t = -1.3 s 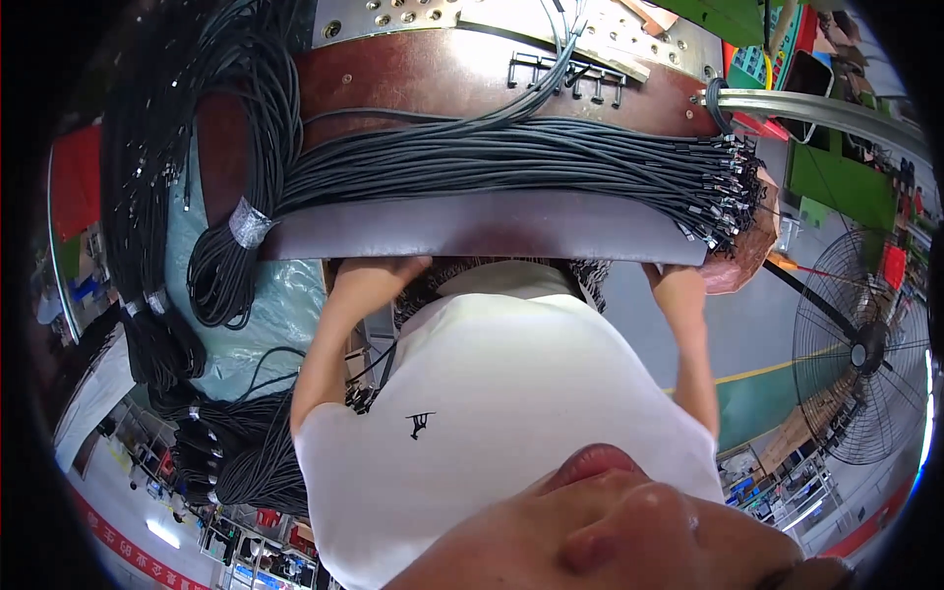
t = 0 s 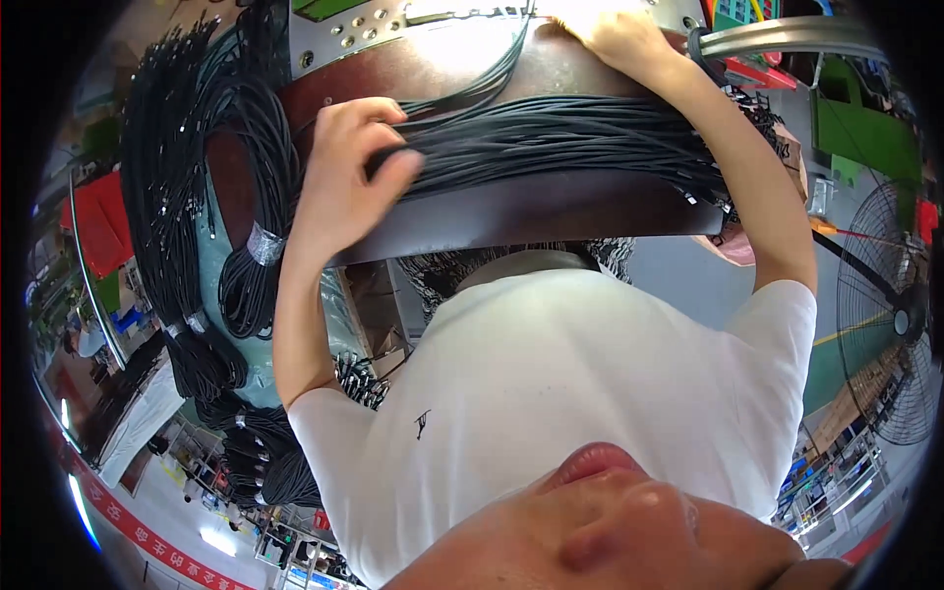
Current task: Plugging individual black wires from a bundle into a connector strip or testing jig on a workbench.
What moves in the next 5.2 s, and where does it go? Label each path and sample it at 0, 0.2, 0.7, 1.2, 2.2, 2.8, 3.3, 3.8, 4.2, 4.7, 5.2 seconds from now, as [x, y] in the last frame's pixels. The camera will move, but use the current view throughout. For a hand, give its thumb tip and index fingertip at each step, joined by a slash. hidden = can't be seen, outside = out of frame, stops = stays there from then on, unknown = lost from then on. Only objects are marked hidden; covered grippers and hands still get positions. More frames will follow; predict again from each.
metal jig strip: [494, 16] [494, 16] [494, 16] [494, 16] [546, 84] [528, 99] [534, 96] [535, 97] [567, 94] [572, 93] [556, 92]
small bunch of black cables: hidden hidden [702, 149] [690, 158] [460, 167] [433, 200] [458, 210] [503, 211] [531, 193] [562, 187] [564, 137]
left hand: [418, 157]/[406, 141] [585, 168]/[551, 151] [674, 168]/[632, 188] [676, 172]/[682, 188] [519, 144]/[557, 153] [502, 145]/[549, 160] [515, 141]/[557, 141] [511, 124]/[552, 148] [535, 139]/[565, 137] [528, 112]/[560, 137] [579, 189]/[567, 174]
right hand: [558, 15]/outside [574, 40]/[564, 11] [729, 152]/[733, 118] [732, 131]/[680, 97] [590, 70]/[587, 58] [558, 113]/[540, 102] [588, 91]/[579, 81] [581, 97]/[572, 82] [634, 84]/[628, 71] [611, 100]/[605, 87] [634, 99]/[631, 90]

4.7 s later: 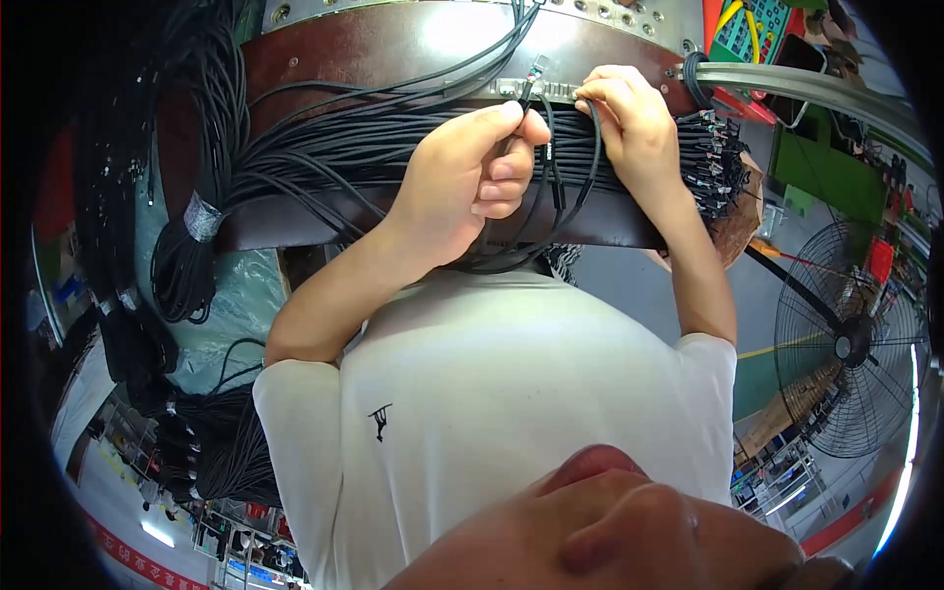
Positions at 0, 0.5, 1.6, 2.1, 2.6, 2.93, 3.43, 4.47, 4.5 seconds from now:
metal jig strip: [558, 91] [540, 88] [541, 93] [541, 93] [483, 35] hidden hidden hidden hidden
small bunch of black cables: [558, 192] [555, 137] [548, 174] [548, 174] [533, 139] [457, 53] [481, 65] stops
small bunch of black cables: [490, 62] [490, 62] [517, 43] [129, 132] hidden hidden hidden hidden hidden
left hand: [510, 104]/[540, 135] [554, 191]/[540, 174] outside unknown
right hand: [590, 104]/[587, 90] [613, 106]/[612, 97] outside outside [555, 47]/[544, 27] outside outside [717, 70]/[725, 40] [750, 133]/[762, 108]

